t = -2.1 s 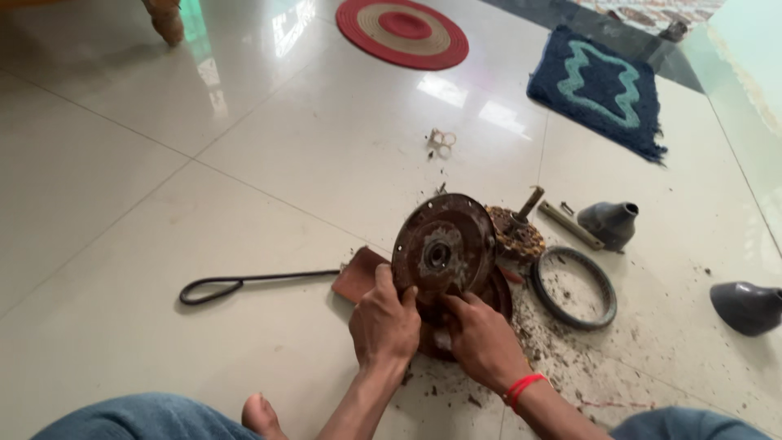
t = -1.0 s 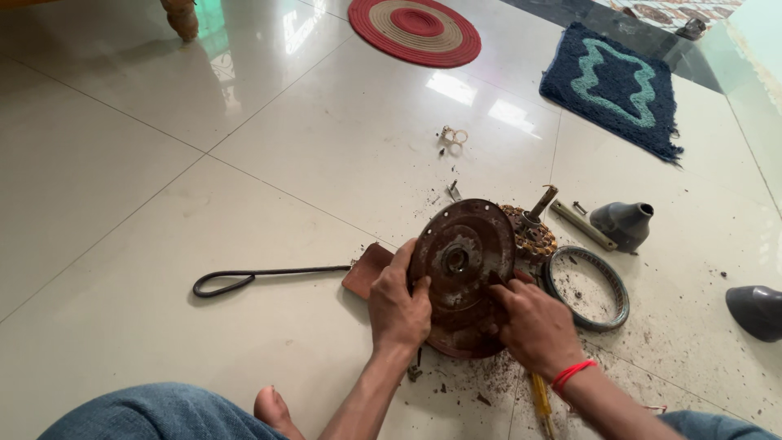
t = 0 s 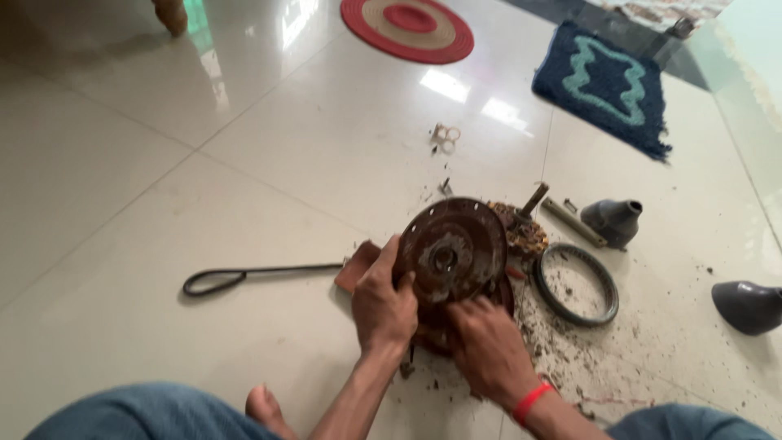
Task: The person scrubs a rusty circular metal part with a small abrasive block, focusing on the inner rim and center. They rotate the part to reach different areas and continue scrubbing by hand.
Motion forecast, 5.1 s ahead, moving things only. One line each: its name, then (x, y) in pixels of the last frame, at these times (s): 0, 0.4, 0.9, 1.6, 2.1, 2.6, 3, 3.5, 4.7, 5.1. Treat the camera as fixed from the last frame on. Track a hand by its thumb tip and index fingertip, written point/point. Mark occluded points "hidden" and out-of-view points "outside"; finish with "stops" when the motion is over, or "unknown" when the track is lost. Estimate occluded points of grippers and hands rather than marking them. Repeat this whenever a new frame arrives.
small dark abrasive piece: (447, 312) (476, 294) (478, 297) (469, 305) (460, 301) (476, 303) (470, 300) (476, 299) (473, 295) (464, 299)
left hand: (410, 275)/(401, 238) (414, 275)/(400, 238) (415, 274)/(402, 235) (418, 267)/(406, 236) (424, 308)/(404, 279) (434, 298)/(408, 282) (431, 301)/(406, 278) (433, 300)/(405, 280) (435, 297)/(407, 270) (435, 299)/(410, 278)
right hand: (462, 321)/(457, 306) (478, 322)/(466, 297) (476, 324)/(469, 308) (469, 324)/(463, 300) (459, 328)/(459, 297) (474, 336)/(466, 306) (480, 324)/(472, 303) (487, 316)/(480, 302) (472, 332)/(469, 299) (482, 319)/(474, 290)

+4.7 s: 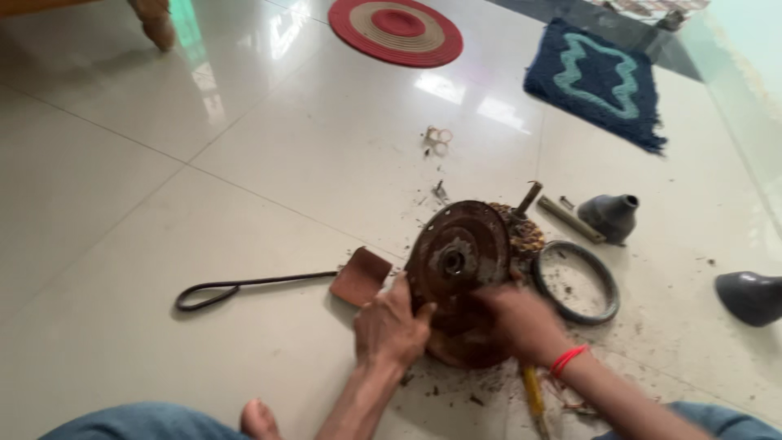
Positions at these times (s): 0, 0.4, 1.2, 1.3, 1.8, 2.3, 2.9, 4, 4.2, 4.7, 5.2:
small dark abrasive piece: (474, 297) (465, 301) (478, 298) (464, 310) (467, 310) (477, 311) (476, 312) (490, 291) (486, 303) (466, 304) (471, 303)
left hand: (434, 301)/(405, 274) (435, 303)/(409, 283) (433, 304)/(408, 284) (435, 303)/(408, 281) (438, 298)/(412, 286) (438, 299)/(412, 288) (436, 300)/(411, 286) (437, 301)/(409, 289) (439, 294)/(414, 286) (438, 297)/(412, 283) (434, 302)/(415, 290)
right hand: (474, 334)/(470, 301) (484, 320)/(474, 292) (491, 330)/(479, 301) (475, 325)/(466, 295) (494, 331)/(479, 306) (488, 324)/(484, 313) (494, 324)/(475, 303) (498, 322)/(482, 295) (490, 326)/(481, 306) (478, 327)/(464, 292) (480, 329)/(480, 297)

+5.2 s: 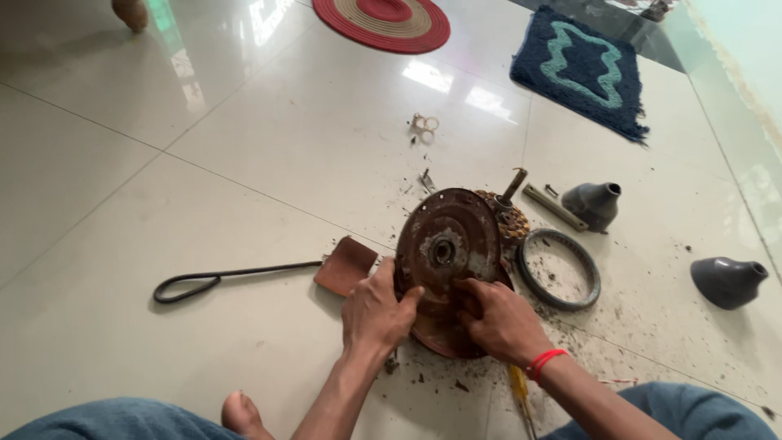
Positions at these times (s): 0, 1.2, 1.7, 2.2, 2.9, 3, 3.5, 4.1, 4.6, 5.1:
rusty round fan motor cover with rim holes: (447, 249) (457, 233) (448, 240) (436, 242) stops
small dark abrasive piece: (457, 291) (477, 271) (460, 282) (418, 295) (419, 299) (438, 294) (435, 295) (419, 297) (423, 299) (428, 299)
left hand: (420, 290)/(401, 279) (412, 254)/(401, 254) (410, 265)/(403, 254) (404, 284)/(391, 267) (408, 284)/(394, 273) stops
right hand: (466, 316)/(466, 285) (479, 298)/(474, 261) (461, 304)/(462, 281) (426, 307)/(425, 292) (425, 308)/(416, 300) (443, 312)/(437, 303) (437, 310)/(432, 294) (431, 305)/(425, 295) (434, 305)/(430, 294) (436, 311)/(430, 301)

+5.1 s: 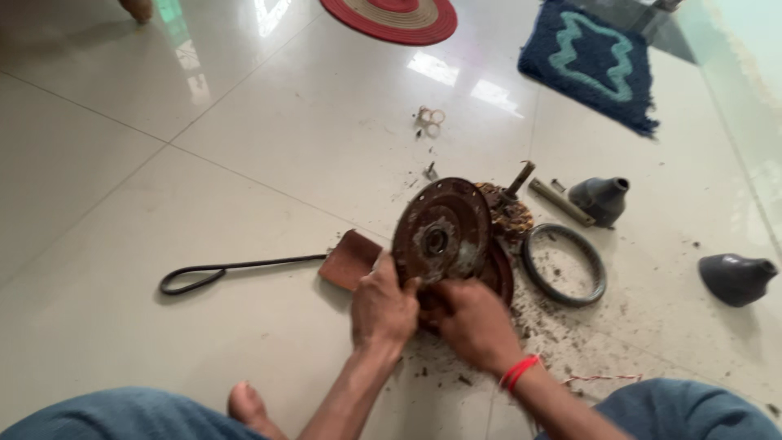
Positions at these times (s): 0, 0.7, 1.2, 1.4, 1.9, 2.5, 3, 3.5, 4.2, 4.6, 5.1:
small dark abrasive piece: (431, 293) (439, 287) (450, 286) (432, 295) (428, 293) (446, 288) (434, 289) (450, 289) (433, 289) (478, 276) (442, 294)
left hand: (413, 276)/(397, 269) (415, 275)/(394, 261) (416, 277)/(398, 267) (419, 274)/(400, 263) (418, 275)/(399, 261) (419, 276)/(391, 260) (418, 275)/(394, 261) (405, 240)/(382, 236) (400, 277)/(378, 262) (405, 267)/(401, 246) (409, 270)/(398, 254)
right hand: (440, 305)/(434, 295) (440, 309)/(438, 303) (448, 304)/(444, 286) (440, 312)/(430, 290) (433, 296)/(429, 278) (439, 304)/(425, 292) (438, 300)/(427, 282) (462, 304)/(452, 283) (433, 304)/(433, 283) (466, 293)/(458, 278) (459, 305)/(447, 292)

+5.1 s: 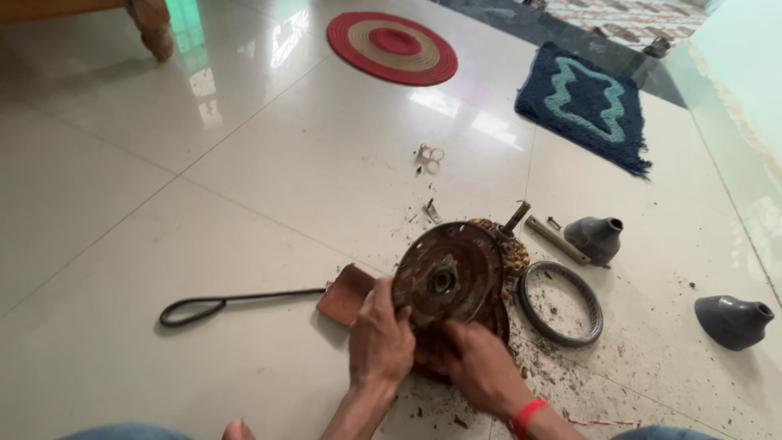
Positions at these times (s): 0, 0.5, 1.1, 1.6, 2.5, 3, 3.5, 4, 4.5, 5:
small dark abrasive piece: (440, 329) (447, 327) (450, 330) (438, 329) (442, 321) (462, 317) (464, 316) (473, 314) stops
left hand: (407, 304)/(396, 287) (405, 304)/(391, 296) (413, 305)/(398, 302) (415, 310)/(396, 302) (419, 309)/(399, 303) (418, 305)/(398, 303) (416, 302)/(394, 294) (420, 308)/(395, 301) (425, 303)/(398, 296) (417, 303)/(397, 300)
right hand: (457, 341)/(445, 326) (466, 349)/(450, 329) (463, 355)/(443, 323) (458, 346)/(445, 324) (453, 329)/(460, 328) (479, 328)/(474, 311) (476, 335)/(475, 316) (468, 342)/(469, 318) (477, 345)/(482, 323) (477, 347)/(478, 317)

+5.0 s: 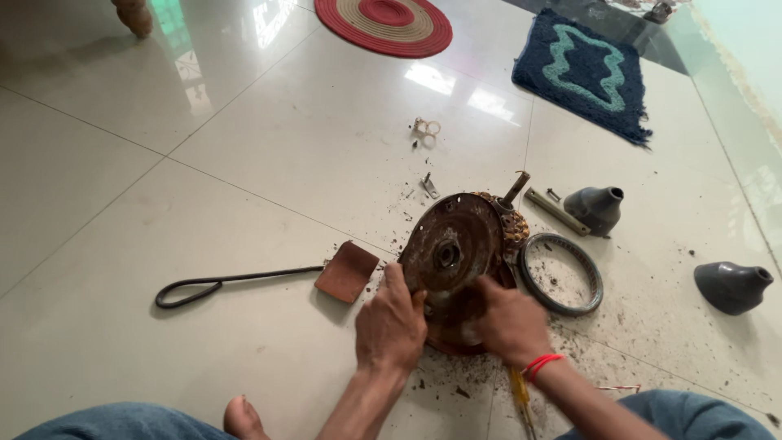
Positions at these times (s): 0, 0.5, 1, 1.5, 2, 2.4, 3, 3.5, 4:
rusty round fan motor cover with rim holes: (451, 252) (451, 251) (453, 250) (456, 252) (457, 255) (459, 249) (462, 257) stops
small dark abrasive piece: (474, 291) (474, 293) (484, 283) (479, 276) (465, 285) (434, 263) (446, 291) (480, 263) (485, 269)
left hand: (417, 279)/(397, 277) (417, 281)/(395, 274) (416, 281)/(399, 268) (418, 281)/(398, 263) (415, 277)/(398, 258) (403, 282)/(395, 256) (412, 276)/(400, 242) (416, 273)/(407, 236) (412, 273)/(414, 230)
right hand: (478, 321)/(478, 291) (477, 320)/(476, 291) (492, 298)/(484, 283) (490, 288)/(477, 269) (489, 303)/(469, 276) (434, 279)/(424, 273) (466, 290)/(465, 300) (496, 264)/(491, 257) (491, 276)/(494, 273)

